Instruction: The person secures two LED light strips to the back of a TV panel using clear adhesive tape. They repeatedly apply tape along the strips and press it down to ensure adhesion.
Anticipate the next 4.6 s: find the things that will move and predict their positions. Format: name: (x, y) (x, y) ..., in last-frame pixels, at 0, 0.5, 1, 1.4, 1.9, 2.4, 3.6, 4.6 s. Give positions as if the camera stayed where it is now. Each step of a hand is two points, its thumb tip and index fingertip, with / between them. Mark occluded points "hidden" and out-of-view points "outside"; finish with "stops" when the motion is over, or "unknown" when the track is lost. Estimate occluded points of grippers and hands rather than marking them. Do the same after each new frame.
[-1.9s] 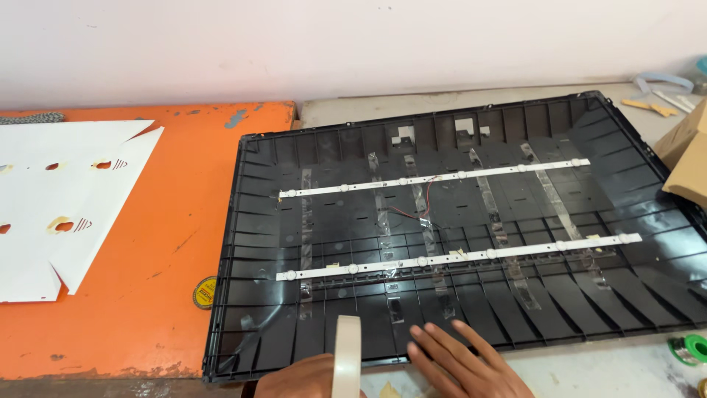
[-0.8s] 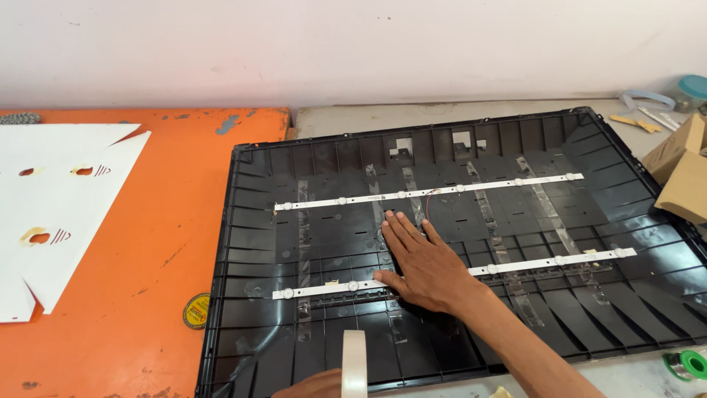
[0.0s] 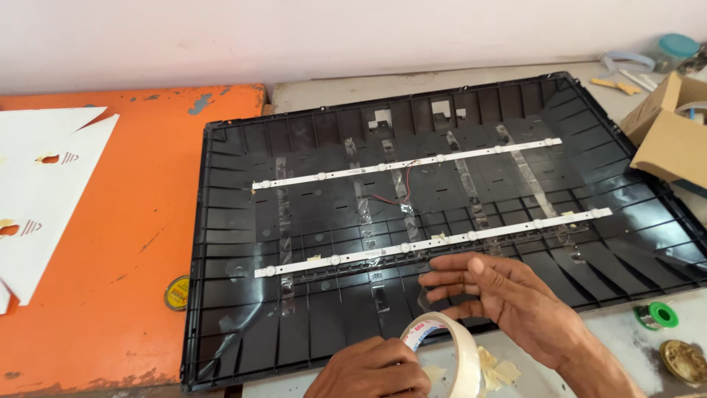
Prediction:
roll of clear tape: (440, 356) (419, 365) (424, 379) (412, 372) (334, 284) (266, 218) (430, 159) (433, 168)
left hand: (430, 389)/(415, 394) outside outside outside (335, 316)/(320, 300) (273, 218)/(258, 221) (454, 165)/(430, 160) (457, 174)/(436, 170)
right hand: (475, 258)/(437, 266) (442, 292)/(431, 274) (436, 295)/(399, 283) (426, 302)/(414, 286) (470, 228)/(478, 199) (450, 172)/(464, 148) (608, 152)/(629, 130) (586, 161)/(610, 131)

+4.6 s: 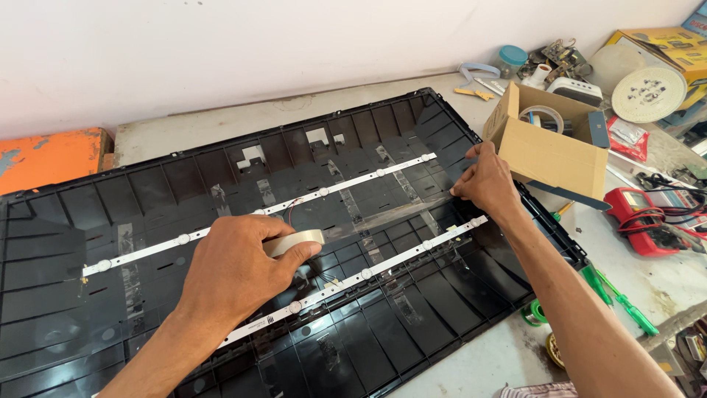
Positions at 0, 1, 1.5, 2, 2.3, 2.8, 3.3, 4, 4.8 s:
roll of clear tape: (293, 244) (295, 253) (157, 291) (163, 312) (163, 315) (168, 314) (83, 350) outside (27, 381)
left hand: (320, 249)/(298, 243) (311, 269)/(284, 263) (178, 288)/(130, 313) (187, 301)/(160, 313) (189, 309)/(160, 319) (196, 315)/(162, 320) (106, 339)/(81, 343) (47, 389)/outside (77, 370)/(30, 378)
right hand: (454, 188)/(469, 157) (441, 230)/(428, 194) (439, 232)/(425, 196) (377, 255)/(370, 219) (318, 293)/(322, 247) (260, 332)/(266, 276) (261, 336)/(264, 278) (232, 352)/(231, 294) outside/(125, 356)

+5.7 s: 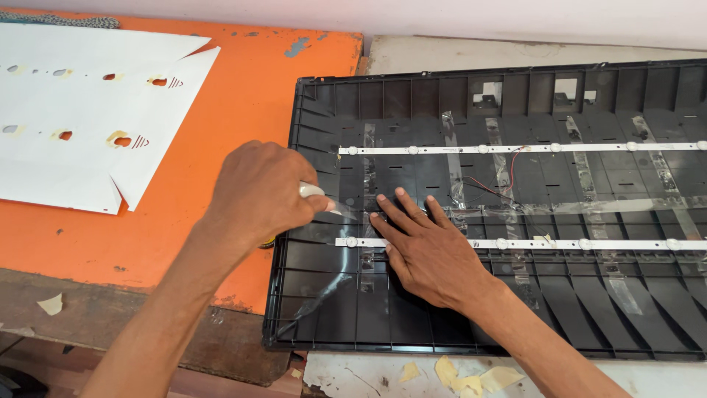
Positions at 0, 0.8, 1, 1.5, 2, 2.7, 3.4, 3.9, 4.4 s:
roll of clear tape: (310, 193) (330, 207) (332, 212) (357, 212) (392, 198) (445, 176) (319, 187) (307, 183) (303, 175)
black TV back panel with LED strips: (510, 206) (510, 206) (510, 206) (510, 206) (510, 206) (691, 180) (524, 164) (512, 183) (512, 183)
small black wire cutters: hidden hidden hidden hidden hidden hidden (446, 338) (466, 370) (363, 199)
left hand: (328, 208)/(306, 193) (340, 227)/(340, 196) (342, 233)/(337, 209) (367, 227)/(363, 213) (414, 212)/(406, 197) (464, 195)/(453, 177) (338, 198)/(323, 179) (334, 196)/(321, 171) (335, 184)/(321, 169)
right hand: (389, 250)/(377, 215) (376, 249)/(363, 220) (374, 251)/(362, 219) (570, 285)/(533, 260) outside outside (509, 372)/(459, 327) (485, 372)/(478, 357) (381, 216)/(386, 199)

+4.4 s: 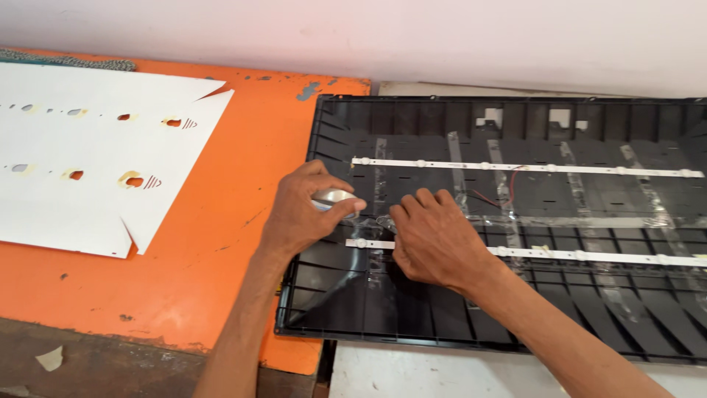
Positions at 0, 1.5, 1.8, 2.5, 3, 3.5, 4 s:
small black wire cutters: (387, 224) (347, 229) stops
left hand: (363, 209)/(350, 196) (364, 198)/(348, 188) stops
right hand: (403, 240)/(408, 224) (360, 253)/(376, 245) (349, 243)/(374, 245) (350, 241)/(378, 242) (349, 245)/(380, 241) (349, 243)/(374, 248) (351, 245)/(376, 251)

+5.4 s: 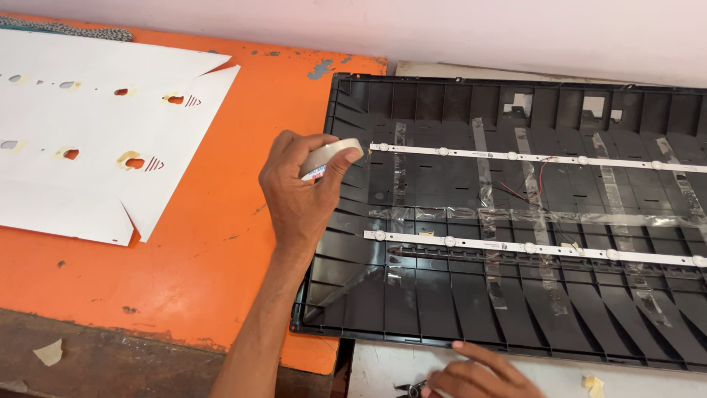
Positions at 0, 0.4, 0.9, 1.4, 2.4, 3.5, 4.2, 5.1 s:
roll of clear tape: (329, 159) (329, 153) (336, 157) (341, 161) (343, 169) (334, 173) (375, 172) (440, 211)
small black wire cutters: (412, 389) (470, 354) stops
left hand: (358, 151)/(336, 148) (340, 141)/(322, 145) (351, 145)/(334, 149) (358, 147)/(340, 152) (355, 157)/(338, 160) (338, 169)/(326, 172) (355, 162)/(355, 159) (444, 217)/(430, 209)
right hand: (427, 381)/(429, 374) (388, 246)/(383, 217) (496, 228)/(468, 196) (521, 243)/(485, 204) (621, 241)/(632, 208) outside (550, 237)/(543, 185) (506, 220)/(504, 223)

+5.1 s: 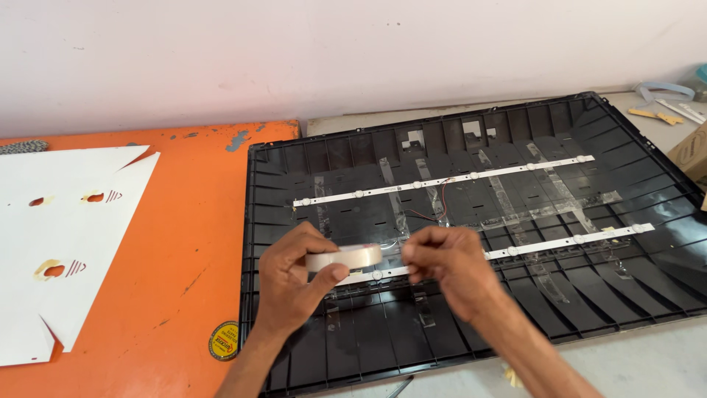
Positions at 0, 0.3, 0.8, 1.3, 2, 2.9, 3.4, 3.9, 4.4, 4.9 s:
roll of clear tape: (342, 260) (361, 229) (359, 217) hidden hidden hidden (364, 213) (363, 211) (374, 207) (371, 208)
left hand: (345, 266)/(337, 259) (377, 240)/(353, 240) (372, 219)/(354, 220) (367, 230)/(363, 227) (370, 234)/(366, 231) (372, 238)/(365, 229) (366, 224)/(357, 210) (373, 219)/(352, 212) (382, 218)/(361, 209) (375, 219)/(357, 210)
right hand: (409, 249)/(408, 252) (448, 212)/(447, 216) (462, 196)/(467, 200) (456, 198)/(467, 203) (454, 199)/(474, 192) (406, 244)/(413, 206) (404, 245)/(397, 209) (400, 246)/(388, 209) (395, 247)/(398, 207) (430, 233)/(444, 198)

